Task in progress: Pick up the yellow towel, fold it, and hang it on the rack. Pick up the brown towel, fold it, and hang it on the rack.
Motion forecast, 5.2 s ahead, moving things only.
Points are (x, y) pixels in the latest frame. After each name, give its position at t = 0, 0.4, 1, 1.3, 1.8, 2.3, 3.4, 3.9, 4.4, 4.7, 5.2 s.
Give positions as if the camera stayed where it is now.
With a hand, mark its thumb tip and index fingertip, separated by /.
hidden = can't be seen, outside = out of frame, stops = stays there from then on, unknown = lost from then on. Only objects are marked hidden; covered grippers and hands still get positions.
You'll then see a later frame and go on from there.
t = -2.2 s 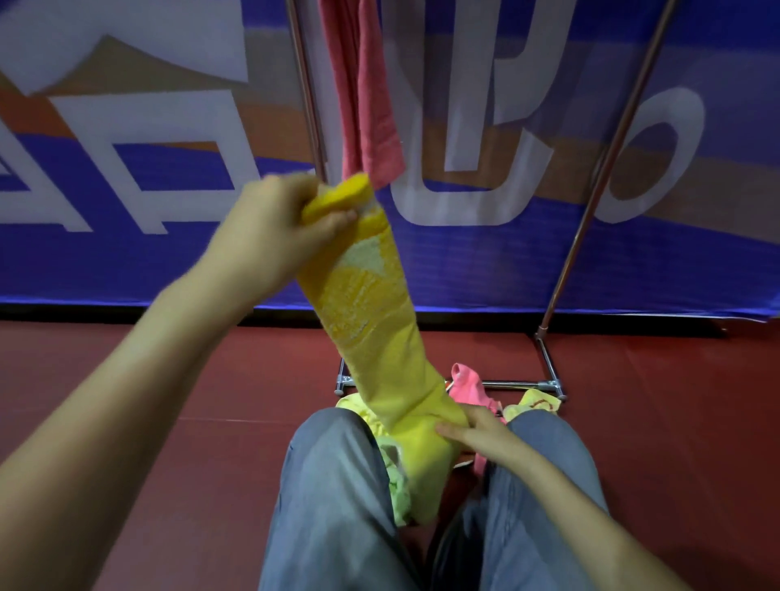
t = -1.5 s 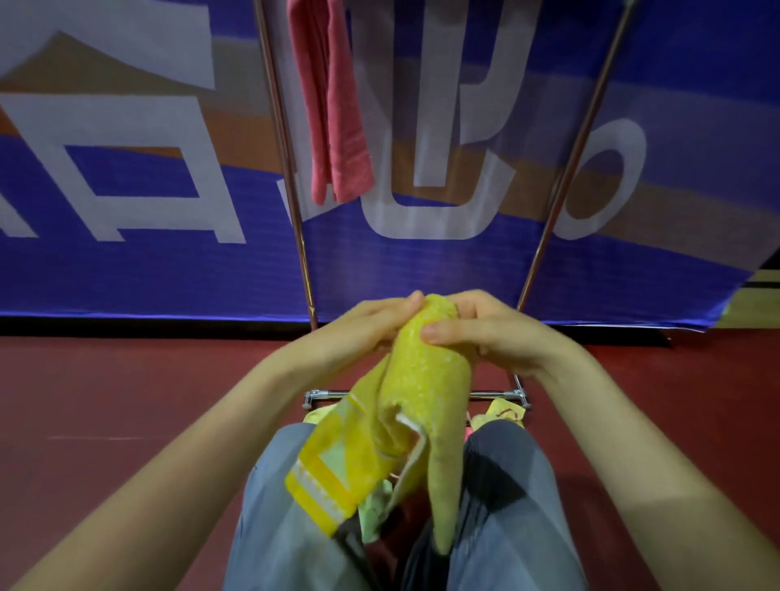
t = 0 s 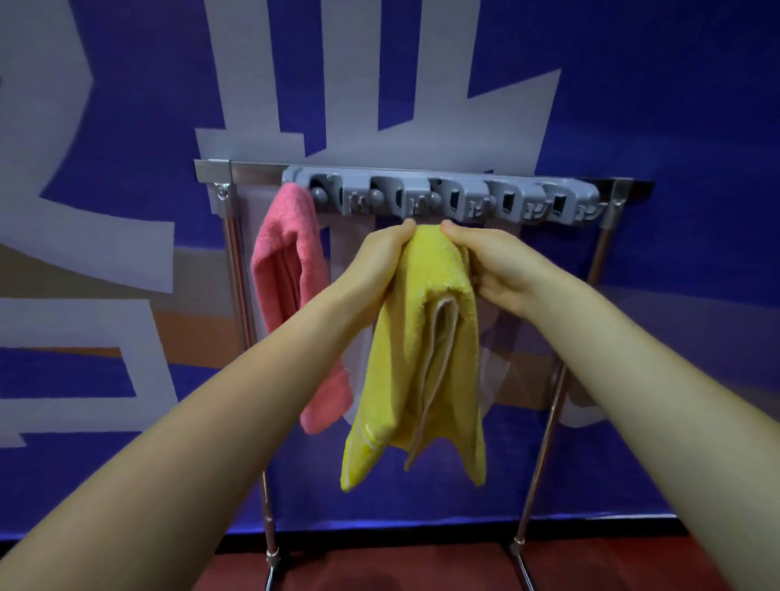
yellow towel with striped edge: (420, 347) (367, 289) (361, 294) (377, 321) (383, 388) stops
left hand: (414, 223)/(435, 239) (349, 174)/(366, 184) (342, 191)/(345, 205) (350, 224)/(359, 237) (396, 482)/(392, 475) outside (314, 590)/(323, 585) (318, 581)/(327, 575) (352, 572)/(360, 565) outside/(425, 564) (370, 567)/(383, 569)
right hand: (433, 224)/(416, 237) (370, 173)/(360, 184) (367, 186)/(359, 204) (405, 253)/(389, 252) (462, 516)/(446, 503) outside outside outside outside (412, 563)/(412, 538) outside

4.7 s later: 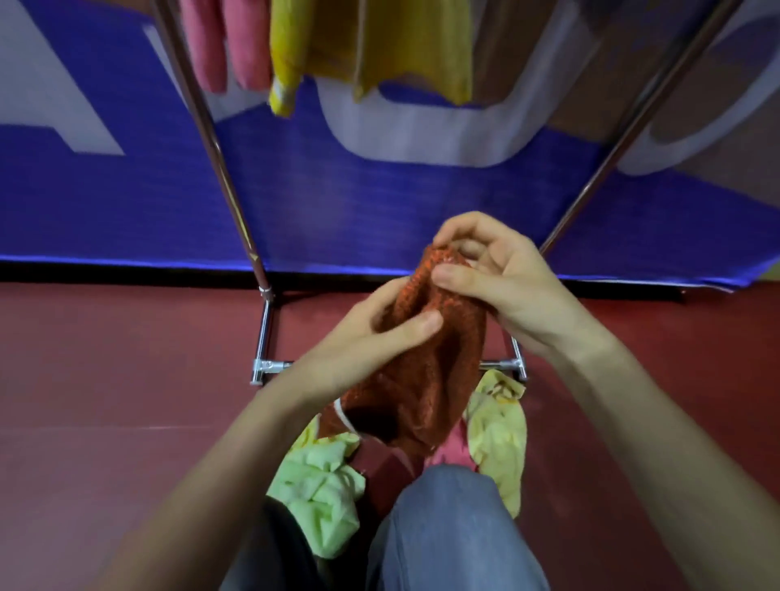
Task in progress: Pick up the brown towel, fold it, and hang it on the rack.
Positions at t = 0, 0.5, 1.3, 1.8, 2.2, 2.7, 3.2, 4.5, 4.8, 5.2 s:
brown towel with orange border: (420, 366) outside hidden hidden hidden hidden hidden hidden hidden hidden
left hand: (448, 317)/(450, 287) (377, 234)/(407, 236) unknown
right hand: (434, 281)/(439, 247) (433, 405)/(434, 410) unknown

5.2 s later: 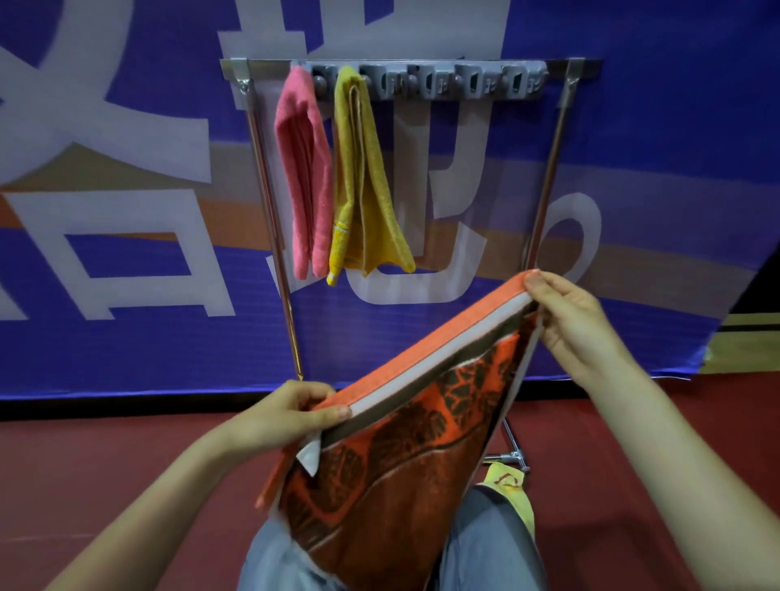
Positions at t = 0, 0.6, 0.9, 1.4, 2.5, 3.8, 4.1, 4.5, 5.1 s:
brown towel with orange border: (396, 469) (426, 460) (428, 458) (401, 505) (383, 510) (404, 414) (395, 462) (384, 465) (375, 461)
left hand: (354, 411)/(345, 424) (335, 433)/(325, 441) (357, 394)/(369, 409) (390, 404)/(398, 403) (358, 414)/(369, 401) (342, 278)/(340, 310) (375, 295)/(368, 334) (383, 332)/(377, 343) (385, 318)/(374, 307)
right hand: (515, 274)/(512, 277) (574, 286)/(561, 288) (499, 341)/(495, 341) (380, 430)/(367, 412) (409, 440)/(408, 407) (448, 263)/(460, 253) (390, 321)/(402, 309) (402, 353)/(379, 323) (374, 346)/(371, 338)

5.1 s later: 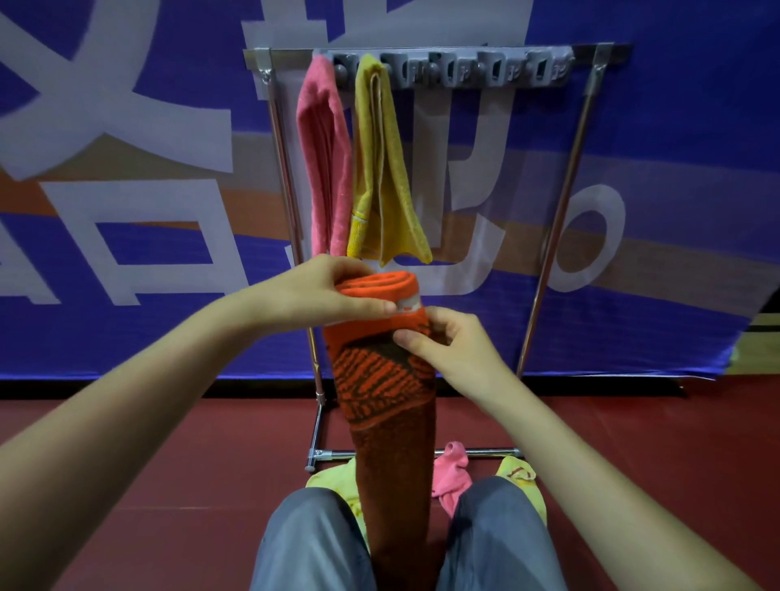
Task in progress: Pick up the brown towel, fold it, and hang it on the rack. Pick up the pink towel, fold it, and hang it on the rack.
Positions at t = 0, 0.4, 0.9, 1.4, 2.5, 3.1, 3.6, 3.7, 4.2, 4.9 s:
brown towel with orange border: (392, 445) (388, 420) (378, 433) (433, 417) (469, 194) (441, 159) (427, 169) (427, 165) (429, 145) (429, 145)
left hand: (405, 305)/(395, 295) (387, 227)/(378, 237) (294, 292)/(275, 300) (420, 295)/(447, 320) (482, 53)/(500, 101) (414, 31)/(435, 67) (400, 43)/(414, 70) unknown
right hand: (393, 333)/(391, 325) (402, 421)/(396, 406) (431, 441)/(433, 449) (430, 311)/(416, 320) (510, 67)/(470, 107) (440, 57)/(430, 62) (418, 66)/(415, 78) unknown

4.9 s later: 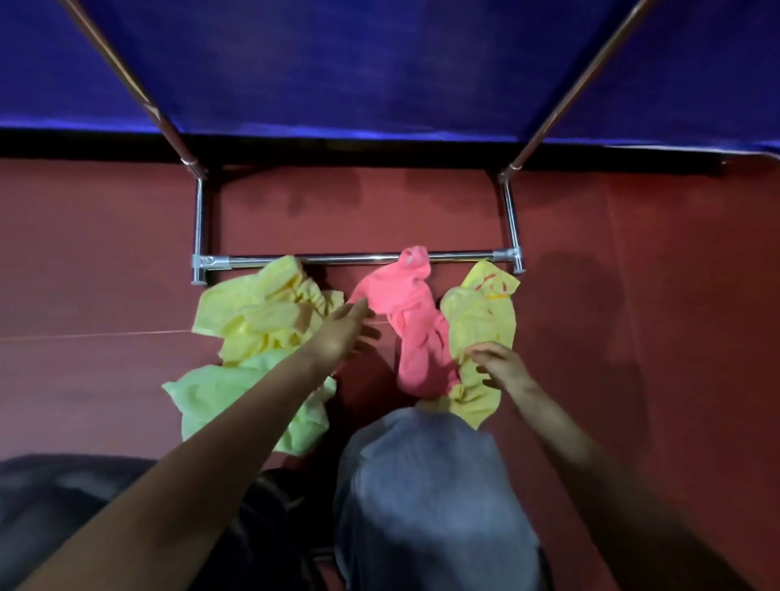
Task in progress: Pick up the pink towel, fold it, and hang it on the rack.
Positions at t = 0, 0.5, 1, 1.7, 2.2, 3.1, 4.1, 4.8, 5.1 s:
pink towel with white label: (412, 319) (412, 319) (412, 319) (406, 315) (433, 342) outside outside outside outside
left hand: (362, 296)/(374, 316) (300, 317)/(314, 332) (299, 348)/(319, 358) (356, 286)/(359, 290) (402, 286)/(394, 387) unknown
right hand: (468, 355)/(460, 358) (406, 308)/(399, 309) (374, 327)/(359, 315) (392, 285)/(388, 260) (573, 357)/(554, 166) unknown

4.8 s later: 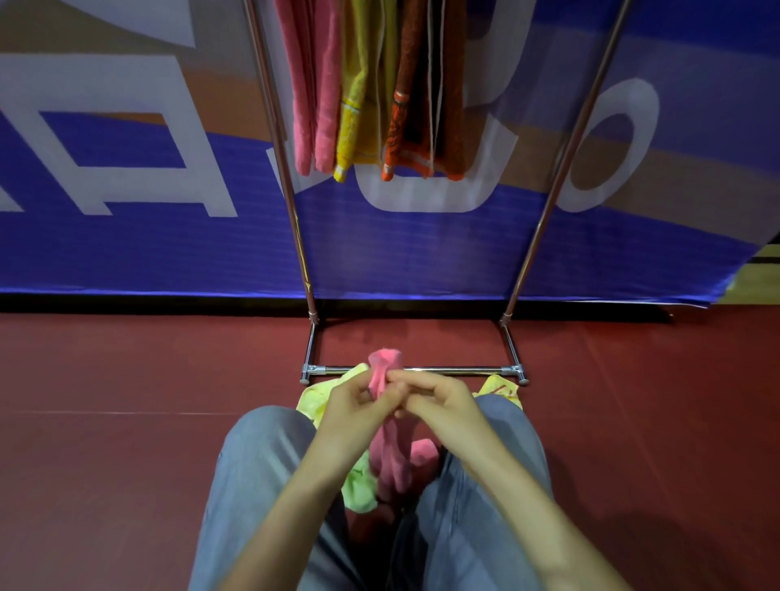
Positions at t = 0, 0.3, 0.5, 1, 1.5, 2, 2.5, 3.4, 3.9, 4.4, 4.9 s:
pink towel with white label: (390, 439) (396, 448) (393, 446) (402, 444) (394, 360) (371, 297) (394, 353) (376, 442) (378, 470) (377, 465) (387, 409)
left hand: (400, 378)/(412, 378) (391, 398)/(409, 394) (392, 403)/(386, 423) (389, 404)/(391, 401) (303, 296)/(302, 296) (271, 186)/(264, 185) (318, 278)/(323, 291) (393, 365)/(386, 347) (408, 409)/(396, 371) (380, 400)/(390, 377) (365, 325)/(374, 315)
right hand: (396, 395)/(378, 373) (405, 417)/(387, 392) (414, 419)/(404, 400) (435, 444)/(429, 432) (449, 281)/(448, 282) (461, 184)/(458, 178) (461, 254)/(472, 235) (384, 390)/(373, 327) (397, 407)/(372, 374) (401, 416)/(390, 384) (419, 342)/(428, 331)

